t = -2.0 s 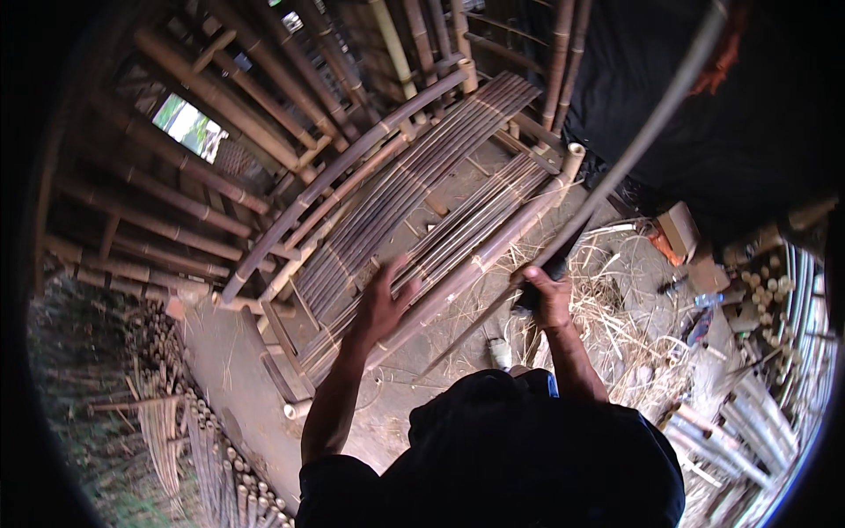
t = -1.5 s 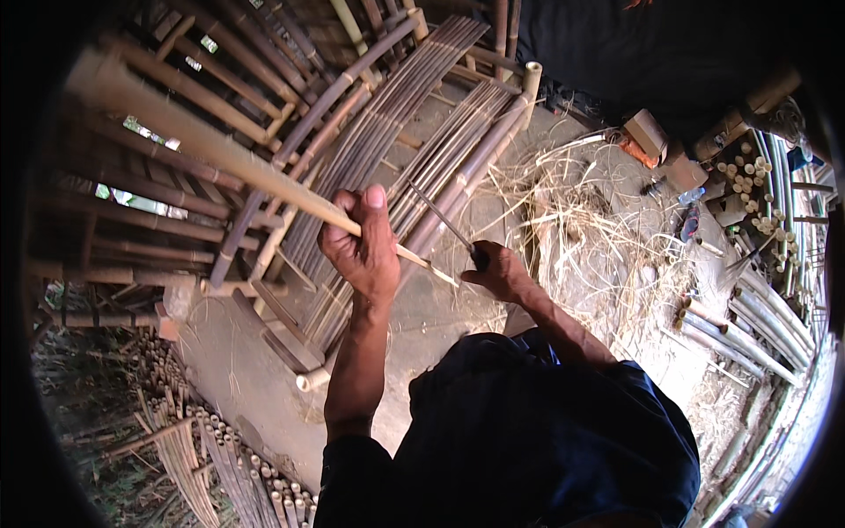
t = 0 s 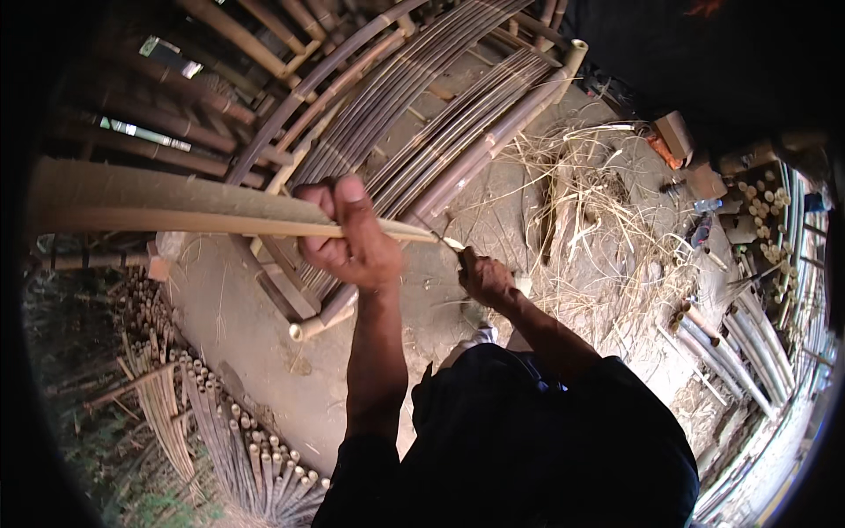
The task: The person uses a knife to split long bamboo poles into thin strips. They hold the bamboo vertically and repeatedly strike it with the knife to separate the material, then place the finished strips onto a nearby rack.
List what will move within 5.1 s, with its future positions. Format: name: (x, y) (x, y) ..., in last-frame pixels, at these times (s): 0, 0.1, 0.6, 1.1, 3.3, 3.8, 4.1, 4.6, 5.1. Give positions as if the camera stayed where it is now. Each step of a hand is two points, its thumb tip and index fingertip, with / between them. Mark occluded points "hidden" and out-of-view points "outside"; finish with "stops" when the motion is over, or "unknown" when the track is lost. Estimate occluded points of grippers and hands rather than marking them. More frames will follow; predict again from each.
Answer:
long knife with black handle: (442, 242) (446, 243) (595, 213) (673, 181) (610, 185) (603, 199) (628, 213) (670, 284) (649, 419)
long bamboo strip: (304, 218) (315, 212) (680, 171) (742, 156) (617, 156) (635, 149) (650, 142) (626, 284) (599, 363)
left hand: (340, 186)/(340, 216) (331, 171)/(333, 200) (713, 82)/(707, 143) (783, 127)/(774, 136) (698, 90)/(689, 99) unknown
right hand: (464, 268)/(469, 249) (462, 271)/(464, 252) (606, 249)/(606, 233) (680, 209)/(679, 201) (612, 193)/(612, 196) (605, 204)/(604, 208) (632, 221)/(632, 223) (668, 292)/(667, 294) (638, 436)/(635, 438)

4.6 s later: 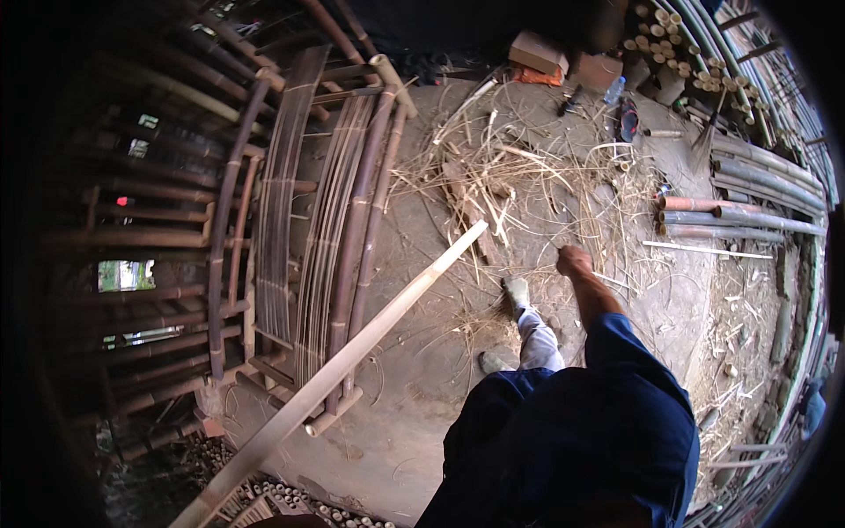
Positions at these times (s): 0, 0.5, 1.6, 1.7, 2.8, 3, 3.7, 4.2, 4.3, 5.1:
long knife with black handle: (560, 249) (560, 431) (646, 433) (661, 432) hidden (781, 395) hidden hidden hidden hidden
long bamboo strip: (357, 350) (218, 439) hidden hidden hidden hidden hidden hidden hidden hidden
left hand: (131, 518)/(121, 496) (271, 445)/(292, 436) unknown
right hand: (559, 261)/(563, 261) (555, 451)/(559, 451) (634, 458)/(636, 454) (649, 458)/(650, 453) unknown

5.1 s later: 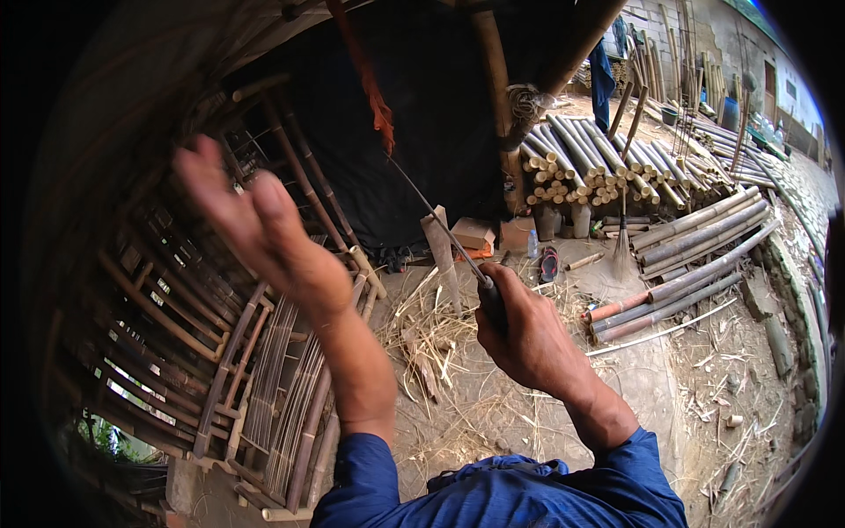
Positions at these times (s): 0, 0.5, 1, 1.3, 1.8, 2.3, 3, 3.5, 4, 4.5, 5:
long knife with black handle: (452, 238) (503, 220) (505, 260) (473, 270) (451, 258) (457, 307) (477, 349) (465, 351) (448, 364) (423, 393) (364, 374)
long bamboo strip: (442, 251) (497, 218) (483, 235) (438, 230) (435, 240) (429, 234) (443, 245) (435, 273) (410, 299) (372, 306) (241, 331)
thin split bamboo strip: hidden hidden hidden hidden hidden hidden hidden hidden hidden (353, 333) (218, 305)
left hand: (256, 184)/(206, 123) (518, 158)/(503, 124) (492, 184)/(474, 159) (460, 236)/(429, 213) (428, 177)/(407, 175) (425, 172)/(404, 175) (426, 138)/(400, 142) (457, 299)/(441, 295) (410, 287)/(405, 294) (350, 260)/(346, 271) (231, 315)/(231, 315)
right hand: (488, 314)/(488, 271) (536, 292)/(542, 275) (522, 298)/(524, 288) (500, 315)/(503, 301) (479, 297)/(484, 277) (479, 336)/(482, 325) (491, 362)/(495, 358) (477, 376)/(483, 367) (464, 387)/(467, 379) (450, 407)/(457, 400) (348, 403)/(357, 382)

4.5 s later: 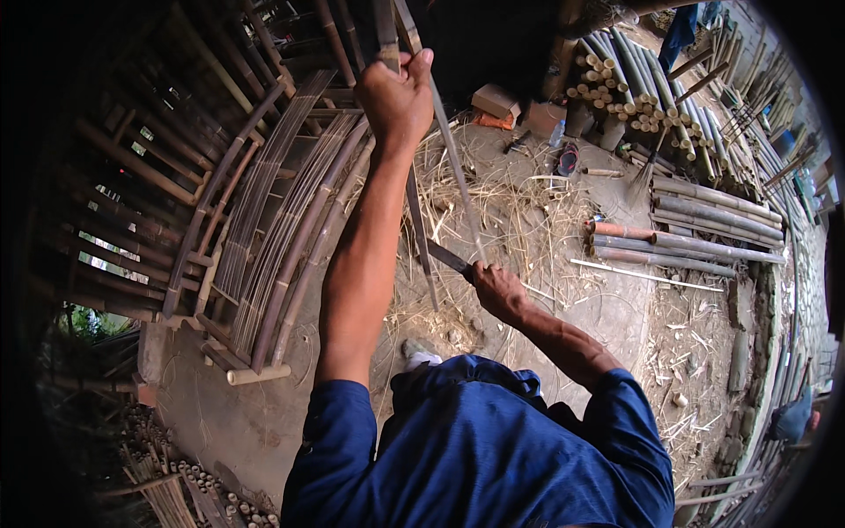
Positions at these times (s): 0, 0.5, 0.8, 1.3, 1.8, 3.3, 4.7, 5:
long knife with black handle: (449, 259) (389, 221) (250, 173) (253, 145) (254, 162) (236, 146) (277, 80) (273, 77)
long bamboo strip: (442, 125) (223, 147) (231, 182) (246, 157) (239, 193) (220, 168) (237, 121) (242, 118)
thin split bamboo strip: (403, 158) (194, 112) (164, 172) (148, 224) (183, 228) hidden hidden hidden
left hand: (430, 53)/(416, 69) (211, 122)/(212, 125) (174, 177)/(173, 168) (153, 223)/(151, 228) (180, 238)/(179, 244) (200, 195)/(203, 192) (208, 163)/(216, 155) (200, 175)/(207, 166)
right hand: (479, 284)/(487, 276) (358, 260)/(376, 231) (232, 229)/(245, 216) (241, 159)/(248, 160) (246, 166)/(247, 173) (228, 145)/(236, 153) (282, 87)/(292, 89) (276, 81)/(292, 86)

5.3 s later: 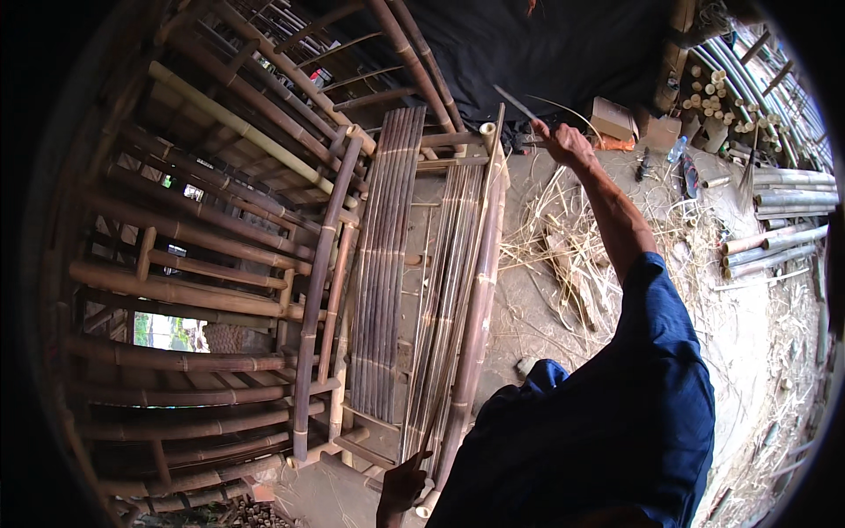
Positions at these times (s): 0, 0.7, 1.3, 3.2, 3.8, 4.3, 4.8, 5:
long knife with black handle: (522, 108) (428, 297) (478, 165) (533, 108) (428, 273) (496, 166) (517, 132) (475, 297)
long bamboo strip: (465, 297) (416, 327) (443, 321) (464, 292) (429, 312) (467, 301) (459, 301) (459, 297)
left hand: (427, 472)/(426, 451) (443, 356)/(431, 335) (435, 472)/(418, 438) (428, 467)/(428, 454) (448, 350)/(427, 322) (446, 455)/(433, 424) (430, 464)/(419, 434) (439, 449)/(424, 421)
right hand: (535, 122)/(558, 142) (445, 311)/(468, 310) (489, 179)/(506, 184) (543, 132)/(557, 151) (462, 289)/(477, 274) (517, 205)/(540, 205) (534, 169)/(557, 179) (508, 253)/(517, 254)

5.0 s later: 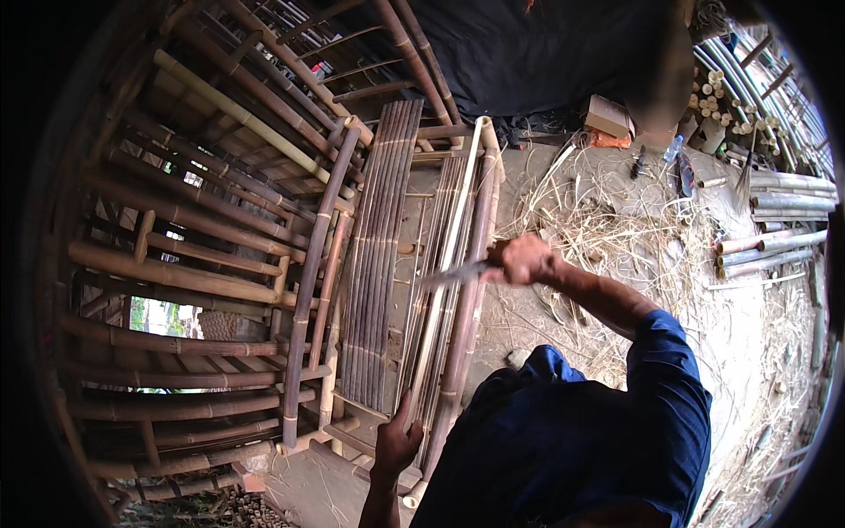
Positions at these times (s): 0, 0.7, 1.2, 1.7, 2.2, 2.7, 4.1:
long knife with black handle: (459, 273) (468, 210) (513, 282) (405, 435) (400, 437) (413, 420) (450, 389)
long bamboo strip: (442, 271) (440, 285) (339, 294) (384, 455) (409, 462) (408, 469) (441, 444)
left hand: (418, 423)/(405, 394) (420, 451)/(413, 424) (365, 479)/(349, 465) (354, 507)/(350, 487) (416, 507)/(414, 490) (427, 513)/(419, 494) (402, 521)/(400, 505)
right hand: (492, 230)/(502, 233) (485, 215)/(503, 202) (499, 256)/(505, 271) (394, 463)/(397, 457) (397, 460)/(419, 449) (427, 451)/(444, 432) (445, 410)/(441, 414)

